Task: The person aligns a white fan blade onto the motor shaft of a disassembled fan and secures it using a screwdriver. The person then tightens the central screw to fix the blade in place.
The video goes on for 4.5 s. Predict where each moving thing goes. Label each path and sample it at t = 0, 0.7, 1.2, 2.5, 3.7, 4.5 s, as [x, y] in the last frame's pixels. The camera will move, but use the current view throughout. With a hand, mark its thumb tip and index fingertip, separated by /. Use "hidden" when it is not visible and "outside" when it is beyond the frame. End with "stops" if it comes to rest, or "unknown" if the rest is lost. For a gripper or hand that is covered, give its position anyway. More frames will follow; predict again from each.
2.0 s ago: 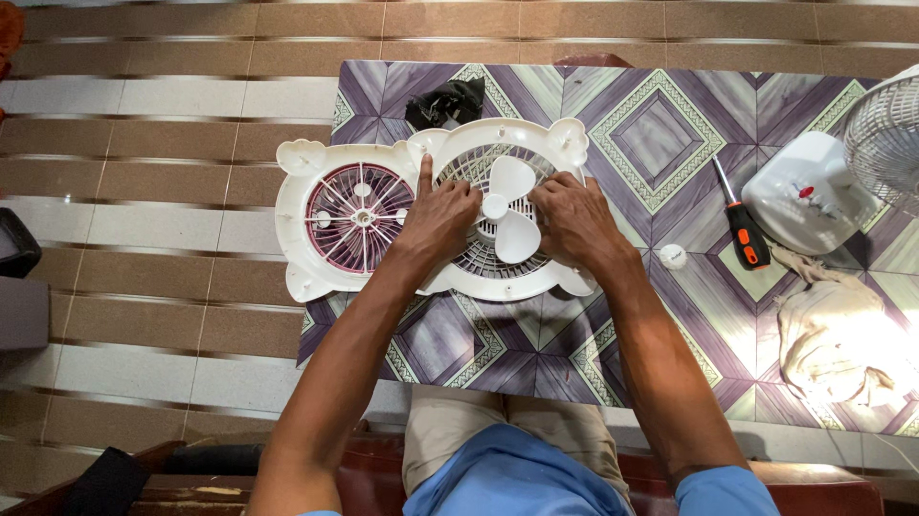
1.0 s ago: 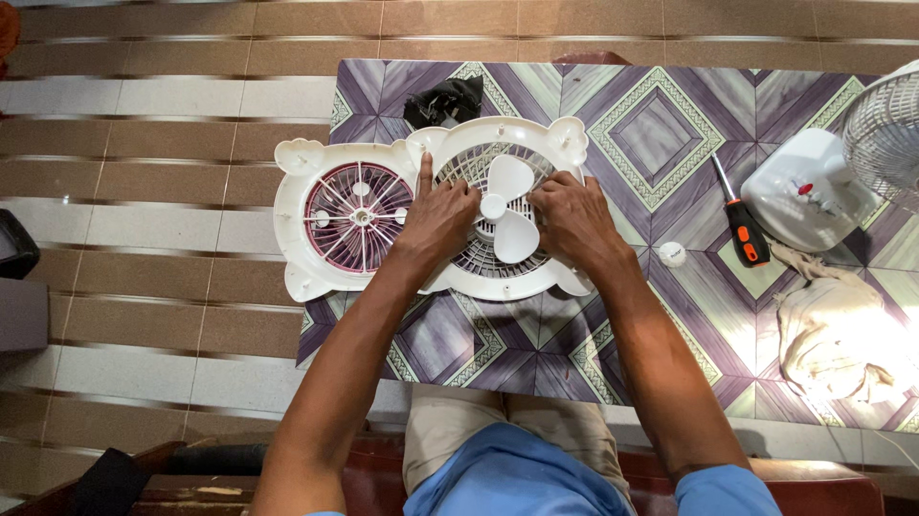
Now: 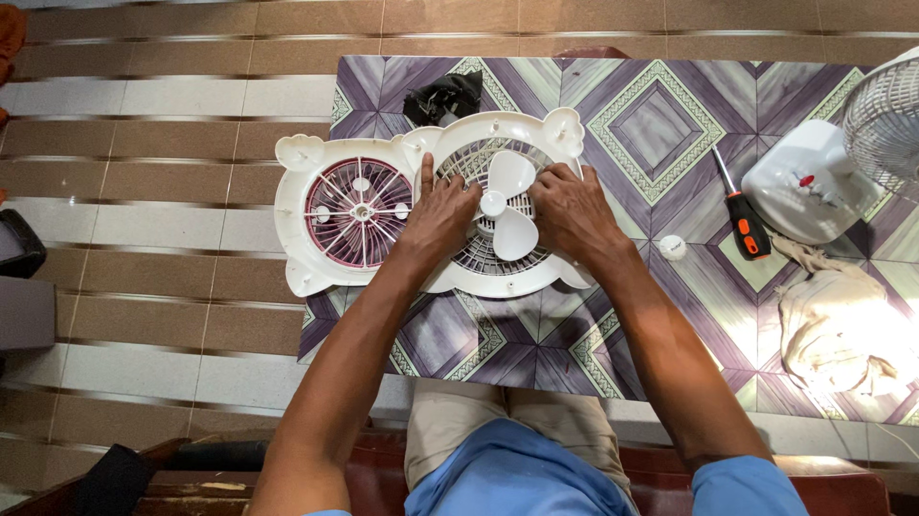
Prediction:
left hand: [458, 223]/[472, 199] [456, 220]/[465, 204] [456, 222]/[466, 209] [478, 250]/[493, 186] [502, 256]/[493, 172] [436, 229]/[461, 195]
right hand: [530, 221]/[535, 200] [547, 225]/[541, 212] [543, 207]/[544, 216] [538, 225]/[540, 220] [525, 218]/[532, 210] [524, 208]/[536, 175]

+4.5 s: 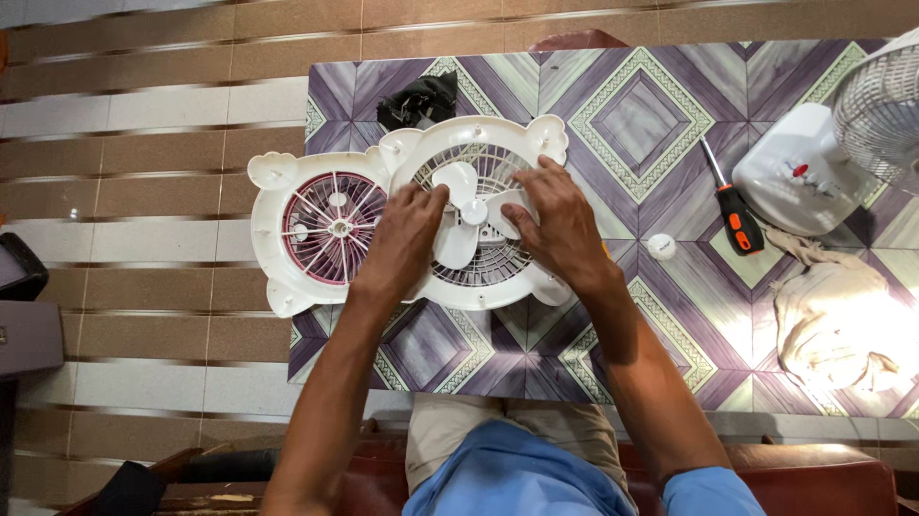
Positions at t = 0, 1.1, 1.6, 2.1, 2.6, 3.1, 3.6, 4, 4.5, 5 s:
white three-blade fan propeller: [474, 212] [485, 225] [483, 227] stops
white bear-shaped rear fan housing with grille: [478, 214] [484, 222] [482, 226] [483, 225] [482, 225] [471, 225] [468, 234] [472, 238] [471, 239] [475, 231]
small yellow screwdriver: hidden [618, 287] [618, 287] [618, 287] [615, 283] [613, 279] [610, 234] [577, 219] [537, 217] [539, 230]
left hand: [416, 235]/[439, 198] [465, 255]/[499, 177] [480, 254]/[493, 176] [474, 259]/[490, 177] [469, 251]/[486, 178] [461, 253]/[485, 184] [457, 251]/[481, 195] [464, 250]/[487, 199] [468, 251]/[488, 203] [467, 244]/[489, 187]
right hand: [503, 210]/[514, 175] [514, 249]/[507, 219] [522, 228]/[514, 217] [517, 231]/[515, 217] [518, 220]/[510, 215] [598, 298]/[623, 283] [601, 253]/[616, 235] [571, 241]/[592, 217] [535, 246]/[550, 212] [538, 259]/[548, 228]

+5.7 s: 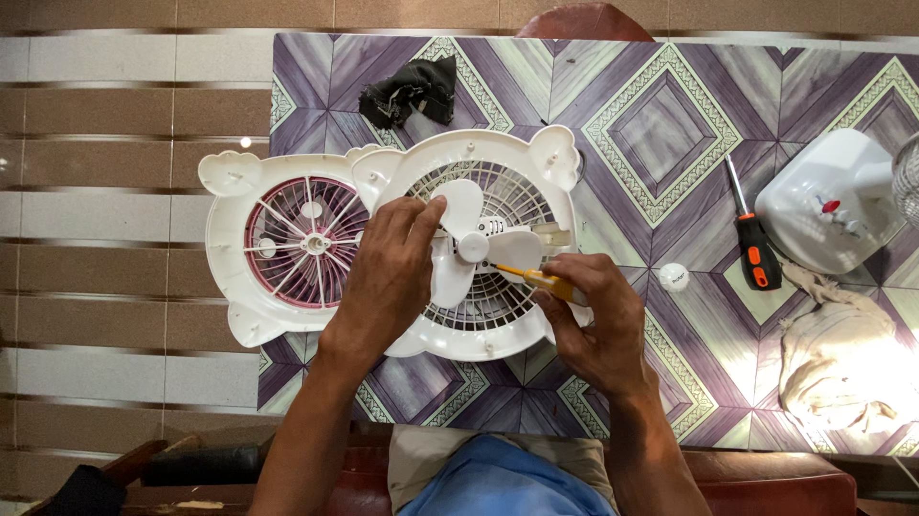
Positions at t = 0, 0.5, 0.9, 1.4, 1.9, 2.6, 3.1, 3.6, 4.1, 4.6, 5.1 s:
white three-blade fan propeller: [472, 247] [475, 247] [475, 234] [476, 244] [479, 233] [482, 227] [482, 220] [485, 215] [483, 218] [483, 215] [488, 206]
white bear-shaped rear fan housing with grille: [475, 245] [476, 244] [484, 240] [482, 242] [482, 233] [490, 225] [487, 219] [490, 213] [488, 216] [488, 212] [493, 206]
small yellow screwdriver: [538, 280] [512, 272] [496, 263] [487, 273] [477, 284] [480, 271] [484, 260] [500, 257] [481, 266] [471, 273] [476, 272]
left hand: [422, 248]/[437, 198] [485, 298]/[477, 221] [489, 270]/[497, 233] [485, 278]/[467, 197] [419, 246]/[432, 224] [430, 242]/[439, 230] [433, 247]/[444, 222] [436, 245]/[442, 226] [431, 243]/[445, 225] [431, 239]/[444, 225] [434, 231]/[441, 217]
right hand: [534, 295]/[551, 265] [511, 290]/[514, 261] [491, 279]/[496, 238] [471, 280]/[458, 226] [491, 281]/[478, 238] [466, 251]/[468, 216] [479, 251]/[484, 202] [481, 228]/[503, 209] [462, 228]/[477, 216] [458, 248]/[468, 218] [457, 248]/[472, 221]

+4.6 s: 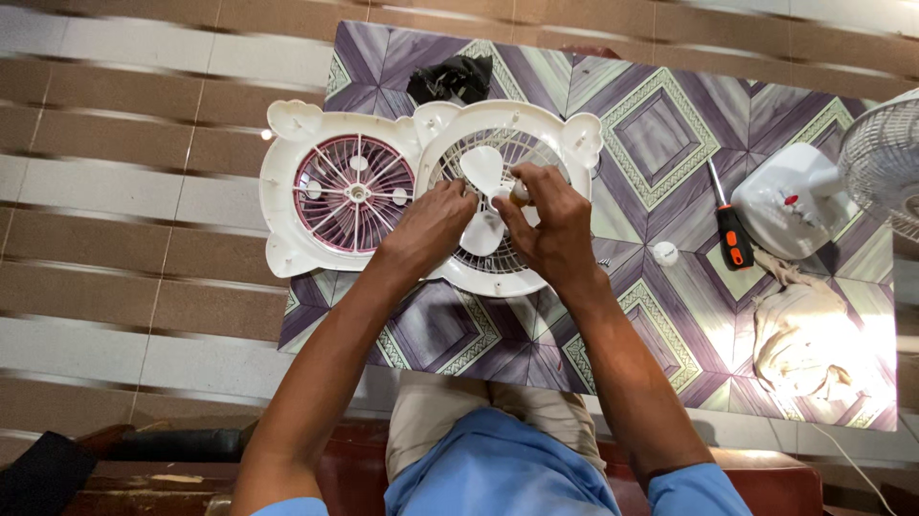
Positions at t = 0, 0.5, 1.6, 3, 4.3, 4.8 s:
small yellow screwdriver: [520, 193] [521, 195] [500, 199] [510, 200] [519, 192] [509, 193]
left hand: [452, 217]/[464, 207] [452, 215]/[458, 205] [462, 207]/[485, 194] [474, 220]/[479, 183] [495, 228]/[482, 186] [486, 222]/[485, 189]
right hand: [494, 199]/[510, 166] [493, 200]/[511, 172] [503, 217]/[494, 179] [507, 217]/[498, 168] [499, 193]/[521, 173] [494, 209]/[505, 178]

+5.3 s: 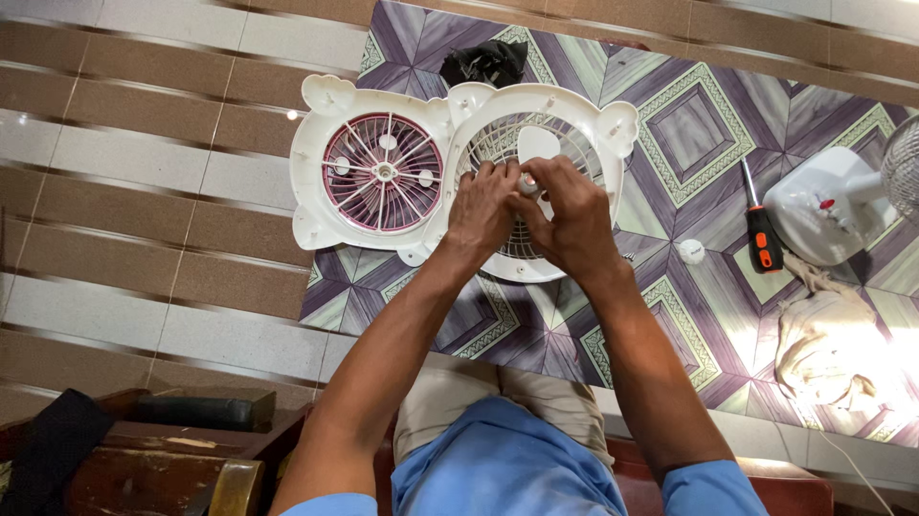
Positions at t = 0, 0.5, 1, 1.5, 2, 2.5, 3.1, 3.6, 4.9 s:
small yellow screwdriver: [527, 186] [546, 191] [552, 190] [558, 189] [549, 187] [553, 187] [547, 184] [555, 183] [563, 174]
left hand: [508, 198]/[512, 172] [498, 233]/[508, 166] [475, 197]/[490, 200] [477, 193]/[480, 196] [473, 196]/[475, 193] [476, 196]/[475, 196] stops
right hand: [508, 195]/[522, 167] [532, 195]/[542, 169] [536, 190]/[548, 160] [550, 195]/[562, 163] [525, 195]/[559, 188] [545, 191]/[567, 179] [517, 191]/[539, 166] [528, 191]/[551, 166] [539, 170]/[560, 136]

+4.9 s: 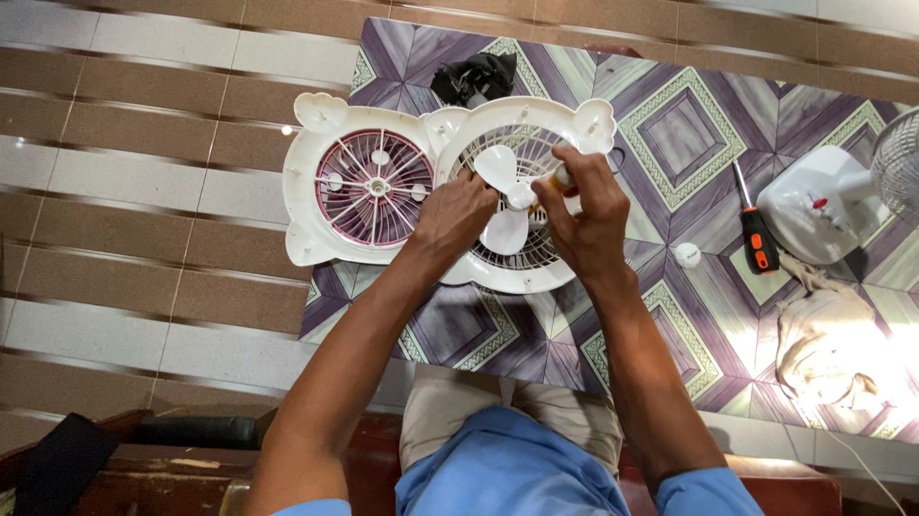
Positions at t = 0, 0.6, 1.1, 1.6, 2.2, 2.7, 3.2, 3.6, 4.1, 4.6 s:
right hand: [532, 179]/[552, 145] [526, 187]/[548, 167] [514, 190]/[541, 170] [514, 190]/[542, 174] [522, 190]/[541, 155] [516, 191]/[539, 161] [537, 186]/[532, 162] [532, 198]/[537, 170] [526, 199]/[539, 169] [525, 205]/[535, 181]

